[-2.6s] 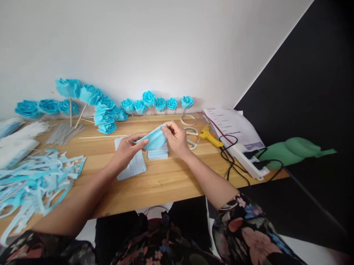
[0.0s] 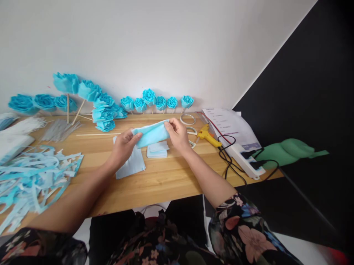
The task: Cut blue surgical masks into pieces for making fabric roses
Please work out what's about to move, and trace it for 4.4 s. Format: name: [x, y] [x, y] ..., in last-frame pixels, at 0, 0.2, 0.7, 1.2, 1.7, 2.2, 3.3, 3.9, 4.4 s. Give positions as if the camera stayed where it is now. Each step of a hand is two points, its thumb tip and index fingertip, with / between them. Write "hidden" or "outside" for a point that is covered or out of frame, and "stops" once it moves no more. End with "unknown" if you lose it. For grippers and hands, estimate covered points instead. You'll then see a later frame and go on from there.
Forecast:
blue surgical mask piece: [152, 133] [151, 133] [151, 133] [149, 126] [150, 128] [146, 126] [149, 132] [150, 134] [148, 130]
left hand: [143, 133]/[141, 139] [143, 133]/[143, 136] [150, 140]/[145, 136] [147, 137]/[144, 132] [151, 139]/[147, 136] [145, 135]/[142, 132] [139, 133]/[138, 136] [136, 136]/[136, 139] [138, 133]/[139, 128]
right hand: [165, 122]/[167, 128] [165, 122]/[168, 128] [164, 123]/[166, 128] [173, 116]/[158, 126] [149, 133]/[150, 143] [162, 124]/[163, 133] [162, 127]/[161, 128] [165, 128]/[164, 130] [163, 127]/[158, 122]

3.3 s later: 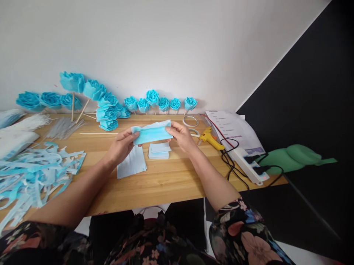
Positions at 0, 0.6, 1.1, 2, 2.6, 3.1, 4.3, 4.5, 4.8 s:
left hand: [142, 133]/[141, 136] [139, 136]/[139, 139] [141, 133]/[142, 128] [143, 132]/[143, 141] [146, 135]/[145, 140] [148, 136]/[147, 138] stops
right hand: [165, 128]/[164, 129] [168, 130]/[167, 131] [166, 129]/[161, 123] [166, 125]/[167, 131] [168, 123]/[173, 131] [171, 122]/[174, 131] [171, 123]/[174, 132] [170, 123]/[172, 132] [169, 124]/[171, 132]

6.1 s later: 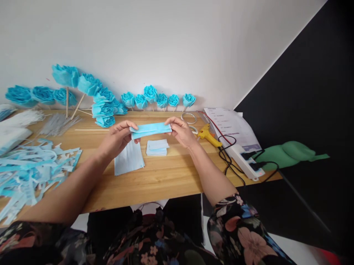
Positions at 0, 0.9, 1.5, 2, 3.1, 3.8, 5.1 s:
blue surgical mask piece: [150, 130] [153, 130] [149, 137] [144, 128] [152, 142] [132, 124] [133, 125]
white-handled scissors: [192, 131] [192, 131] [192, 131] [192, 131] [192, 131] [192, 131] [178, 147]
left hand: [137, 129]/[137, 130] [140, 136]/[145, 139] [150, 138]/[148, 140] [144, 128]/[141, 138] [157, 145]/[153, 146] [137, 125]/[133, 126] [137, 125]/[135, 127]
right hand: [168, 125]/[166, 125] [164, 123]/[163, 122] [152, 133]/[150, 133] [144, 143]/[147, 140] [152, 129]/[155, 134] [183, 120]/[180, 118] [169, 134]/[169, 133]

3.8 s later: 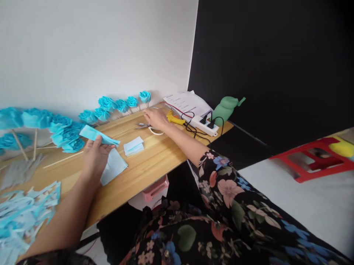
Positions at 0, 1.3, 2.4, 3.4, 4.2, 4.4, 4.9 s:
blue surgical mask piece: [98, 136] [101, 136] [118, 183] [93, 133] [102, 134] [108, 137] [118, 139]
white-handled scissors: [150, 127] [148, 136] [116, 146] [145, 136] [137, 129] stops
left hand: [104, 134]/[101, 137] [104, 135]/[104, 137] [99, 206]/[121, 188] [102, 136]/[100, 134] [109, 139]/[107, 131] [115, 140]/[114, 136] [124, 144]/[122, 142]
right hand: [145, 115]/[144, 115] [140, 131]/[142, 131] [65, 175]/[35, 179] [150, 138]/[147, 134] [135, 128]/[134, 124] [109, 130]/[106, 119] [114, 133]/[122, 133]

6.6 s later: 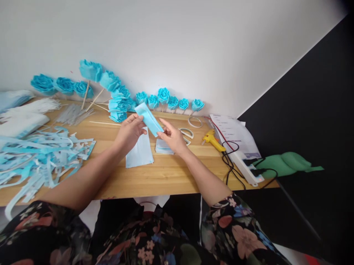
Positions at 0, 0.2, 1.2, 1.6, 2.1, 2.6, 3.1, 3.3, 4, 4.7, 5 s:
blue surgical mask piece: [149, 120] [149, 119] [167, 132] [170, 134] [169, 132] [164, 138] [151, 121] [147, 118] [147, 124] [154, 130] [161, 134]
left hand: [146, 117]/[140, 120] [145, 116]/[139, 119] [167, 144]/[160, 147] [170, 149]/[163, 151] [167, 145]/[159, 148] [165, 136]/[165, 137] [153, 122]/[152, 122] [147, 115]/[145, 119] [142, 112]/[141, 114] [157, 125]/[154, 127] [166, 137]/[159, 140]
right hand: [157, 133]/[157, 118] [157, 134]/[154, 121] [173, 117]/[172, 122] [175, 118]/[174, 122] [177, 117]/[176, 121] [166, 123]/[164, 127] [154, 135]/[155, 117] [157, 133]/[155, 118] [155, 137]/[151, 135] [158, 130]/[156, 124] [167, 123]/[165, 125]

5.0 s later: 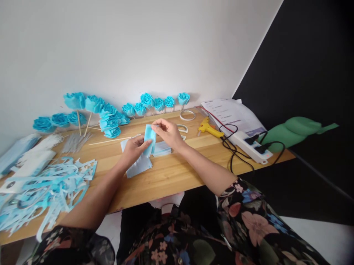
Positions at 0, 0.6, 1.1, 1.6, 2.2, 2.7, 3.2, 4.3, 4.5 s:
blue surgical mask piece: [149, 138] [155, 133] [159, 138] [155, 143] [139, 129] [136, 134] [141, 136] [151, 133] [155, 134]
left hand: [154, 140]/[150, 144] [156, 144]/[151, 148] [162, 152]/[153, 156] [156, 143]/[154, 144] [142, 131]/[141, 136] [133, 127]/[133, 128] [141, 131]/[141, 133] [155, 143]/[153, 148] [158, 144]/[155, 149]
right hand: [151, 127]/[152, 129] [158, 118]/[159, 121] [159, 119]/[158, 121] [152, 127]/[152, 129] [143, 140]/[146, 138] [146, 143]/[155, 145] [145, 140]/[145, 133] [155, 121]/[156, 124] [147, 134]/[151, 134]

